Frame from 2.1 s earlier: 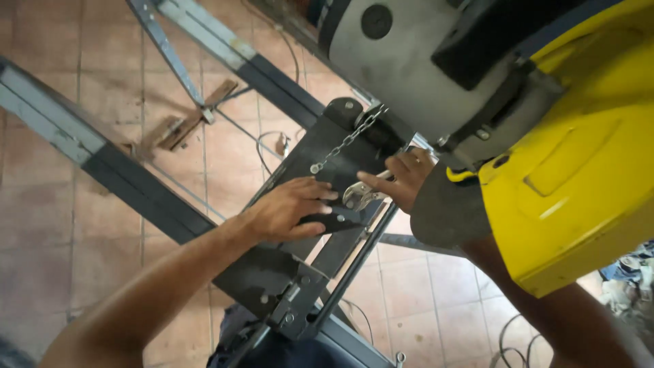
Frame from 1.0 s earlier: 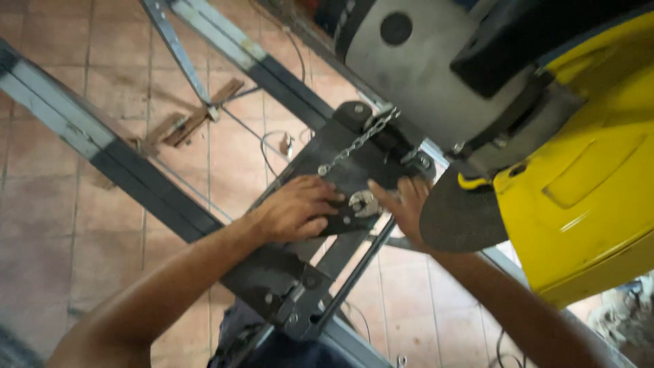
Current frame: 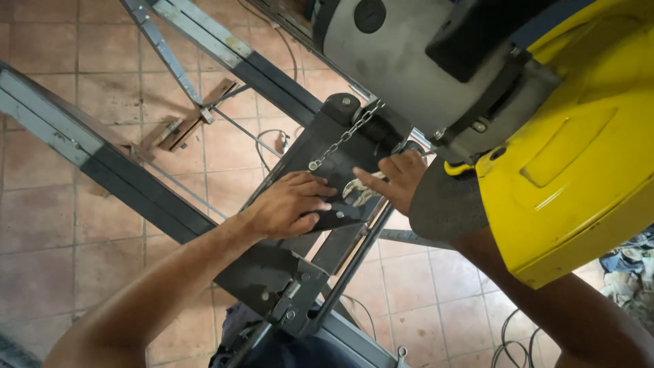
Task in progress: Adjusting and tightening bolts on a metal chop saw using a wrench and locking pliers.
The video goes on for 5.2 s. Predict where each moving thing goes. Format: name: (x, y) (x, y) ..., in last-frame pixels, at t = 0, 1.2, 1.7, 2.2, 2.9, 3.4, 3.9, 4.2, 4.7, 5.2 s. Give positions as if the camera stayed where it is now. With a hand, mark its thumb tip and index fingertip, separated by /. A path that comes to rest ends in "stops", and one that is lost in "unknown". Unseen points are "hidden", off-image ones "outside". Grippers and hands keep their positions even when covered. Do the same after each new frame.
silver locking pliers: (374, 184) (459, 280) (390, 268) (417, 267) (416, 218) (408, 231) (411, 219) (404, 214) (386, 191) (379, 183)
left hand: (321, 218)/(330, 209) (320, 215)/(332, 207) (373, 290)/(375, 227) (339, 248)/(346, 222) (322, 239)/(338, 210) (326, 237)/(336, 211) stops
right hand: (375, 181)/(359, 173) (429, 230)/(426, 218) (388, 280)/(390, 252) (410, 273)/(416, 278) (418, 246)/(412, 252) (408, 256)/(396, 242) (420, 243)/(415, 223) (416, 226)/(415, 202) (408, 198)/(403, 168) (399, 184)/(382, 161)

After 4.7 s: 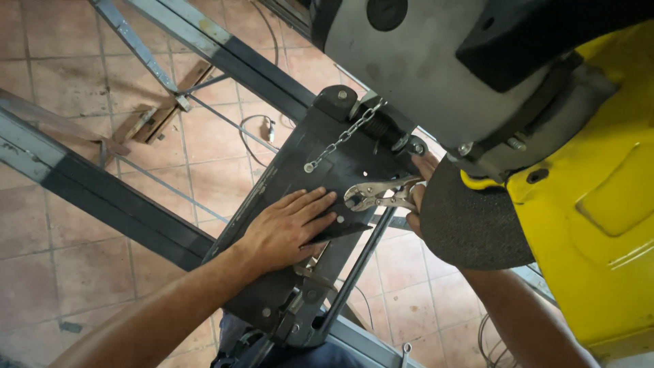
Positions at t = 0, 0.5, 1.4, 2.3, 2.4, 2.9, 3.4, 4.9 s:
silver locking pliers: (386, 193) (380, 186) (381, 203) (383, 208) (385, 205) (378, 220) (394, 205) (406, 221)
right hand: (410, 199)/(405, 168) (401, 184)/(383, 163) (393, 193)/(362, 172) (402, 236)/(387, 185) (409, 232)/(383, 176) (391, 250)/(386, 209) (412, 234)/(404, 185) (419, 242)/(422, 221)

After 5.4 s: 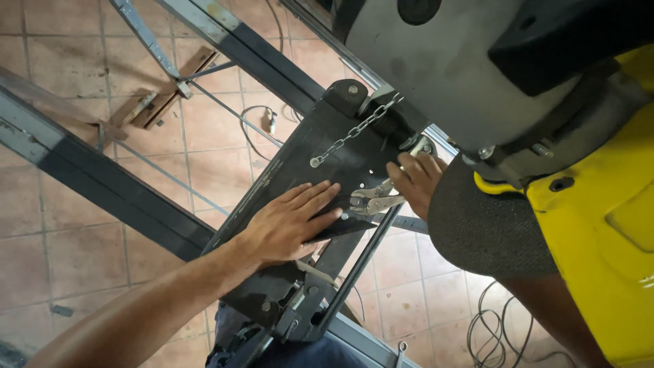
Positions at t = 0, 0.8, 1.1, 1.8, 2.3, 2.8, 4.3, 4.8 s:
silver locking pliers: (384, 196) (392, 215) (390, 200) (389, 194) (386, 197) (385, 194) (403, 211) (409, 240)
right hand: (395, 180)/(392, 169) (407, 210)/(410, 209) (413, 184)/(401, 178) (403, 169)/(392, 157) (401, 176)/(391, 166) (391, 181)/(396, 168) (408, 191)/(408, 188) (405, 194)/(404, 187)

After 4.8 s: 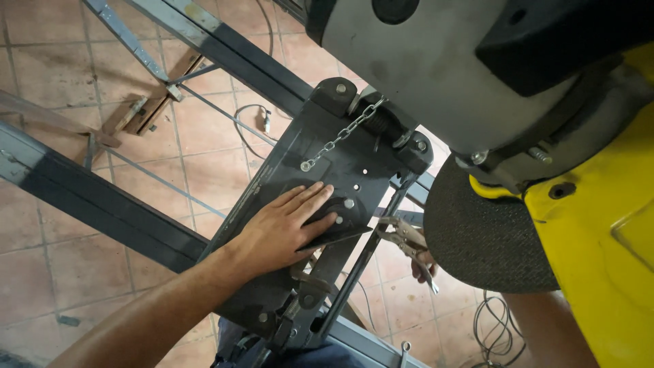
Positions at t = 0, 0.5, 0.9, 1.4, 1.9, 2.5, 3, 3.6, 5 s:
silver locking pliers: (409, 242) (406, 214) (397, 203) (394, 201) (382, 196) (376, 190) (376, 191) (378, 212) (407, 195)
left hand: (322, 246)/(339, 215) (321, 247)/(336, 217) (381, 206)/(381, 182) (381, 195)/(381, 186) (334, 239)/(338, 202) (321, 255)/(329, 221) (328, 257)/(330, 219) (330, 257)/(330, 220) (326, 254)/(336, 223)
right hand: (403, 196)/(402, 189) (410, 199)/(407, 188) (420, 188)/(413, 170) (429, 190)/(421, 166) (411, 192)/(393, 176) (404, 174)/(379, 163) (396, 186)/(365, 195) (387, 207)/(366, 191) (418, 226)/(412, 190)

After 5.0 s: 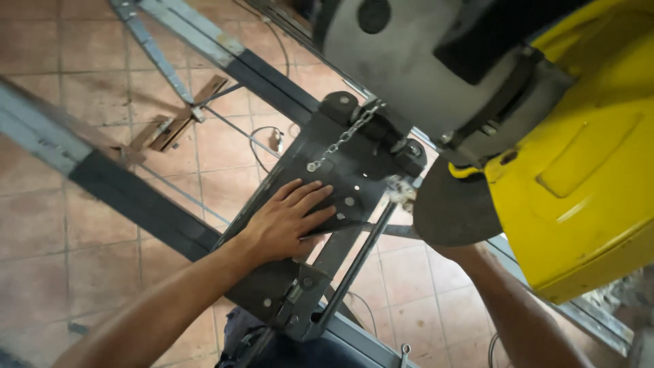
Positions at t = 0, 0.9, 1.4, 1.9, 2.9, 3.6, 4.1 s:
silver locking pliers: (404, 194) (389, 253) (408, 223) (384, 236) (279, 272) (297, 215) (321, 203)
left hand: (325, 238)/(336, 210) (318, 239)/(320, 230) (313, 223)/(320, 215) (331, 220)/(337, 216) (229, 285)/(259, 265) (262, 191)/(271, 182) (282, 186)/(296, 180)
right hand: (414, 223)/(409, 190) (401, 252)/(391, 240) (405, 239)/(402, 221) (384, 262)/(387, 240) (263, 287)/(277, 266) (268, 216)/(280, 190) (294, 200)/(305, 188)

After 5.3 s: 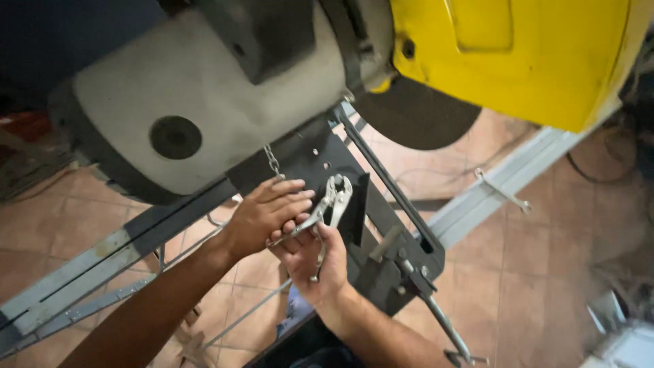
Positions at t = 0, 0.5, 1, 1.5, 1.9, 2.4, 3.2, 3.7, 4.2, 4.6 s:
silver locking pliers: (327, 213) (332, 213) (327, 212) (324, 206) (318, 203) (326, 206) (320, 201) (335, 206) (319, 228) (320, 262)
left hand: (297, 217)/(310, 204) (344, 285)/(309, 220) (312, 264)/(307, 211) (307, 254)/(304, 202) (288, 249)/(297, 193) (307, 227)/(312, 197) (287, 218)/(315, 186) (338, 266)/(330, 206) (324, 277)/(299, 213) (323, 293)/(327, 288)
right hand: (317, 223)/(299, 222) (322, 227)/(300, 218) (325, 291)/(318, 259) (346, 217)/(363, 148) (355, 213)/(362, 149) (355, 211)/(360, 150) (357, 213)/(360, 151) (356, 213)/(360, 152) (357, 210)/(361, 152) (389, 232)/(390, 190)

